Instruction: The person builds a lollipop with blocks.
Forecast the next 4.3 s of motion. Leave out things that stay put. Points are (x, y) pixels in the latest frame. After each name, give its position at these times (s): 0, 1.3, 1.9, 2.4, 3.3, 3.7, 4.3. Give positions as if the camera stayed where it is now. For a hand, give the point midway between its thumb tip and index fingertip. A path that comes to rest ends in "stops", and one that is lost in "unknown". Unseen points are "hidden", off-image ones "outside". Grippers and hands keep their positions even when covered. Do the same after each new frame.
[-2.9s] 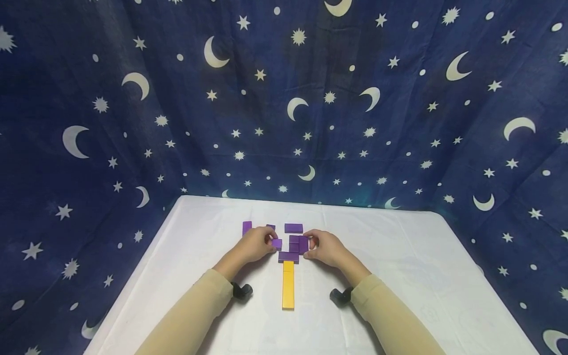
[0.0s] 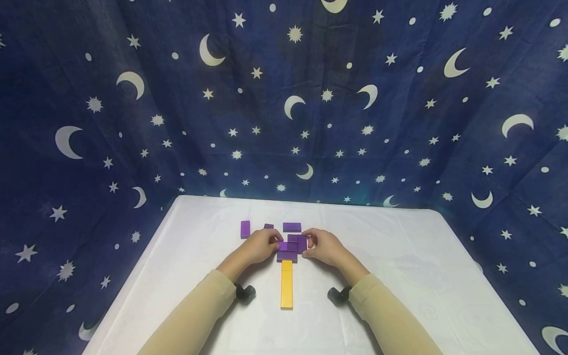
left hand: (282, 245) (273, 235) (268, 229) (269, 229) (269, 233) (269, 233) (273, 234)

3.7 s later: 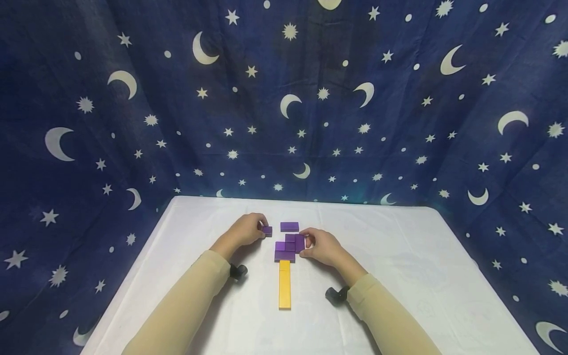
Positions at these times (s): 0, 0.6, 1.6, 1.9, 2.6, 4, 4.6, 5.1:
small dark purple square block: (267, 231) (271, 233) (276, 236) stops
left hand: (266, 233) (270, 234) (276, 238) stops

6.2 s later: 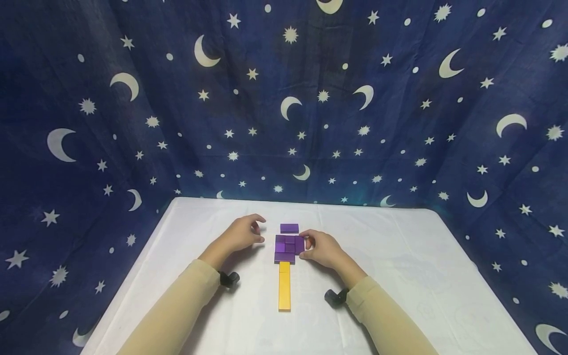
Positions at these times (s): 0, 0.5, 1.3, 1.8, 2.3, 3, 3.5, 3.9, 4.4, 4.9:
bright purple rectangular block: hidden hidden (243, 231) (243, 231) (243, 231) (246, 232) (252, 235) (257, 237) (262, 239) (266, 241)
left hand: (266, 232) (258, 231) (245, 231) (243, 232) (243, 232) (246, 234) (252, 237) (257, 239) (263, 242) (267, 245)

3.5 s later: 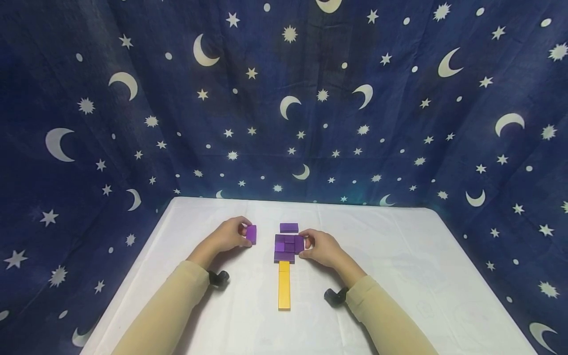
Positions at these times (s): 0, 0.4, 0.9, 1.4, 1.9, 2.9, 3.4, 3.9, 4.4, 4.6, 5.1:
bright purple rectangular block: (251, 235) (256, 237) (262, 239) (265, 241) (268, 242) stops
left hand: (251, 236) (257, 239) (263, 242) (267, 244) (270, 246) stops

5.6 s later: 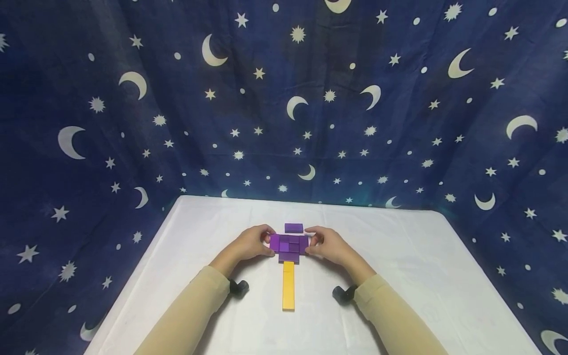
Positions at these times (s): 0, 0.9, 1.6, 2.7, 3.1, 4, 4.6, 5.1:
right hand: (306, 242) (307, 229) (304, 227) (300, 230) stops

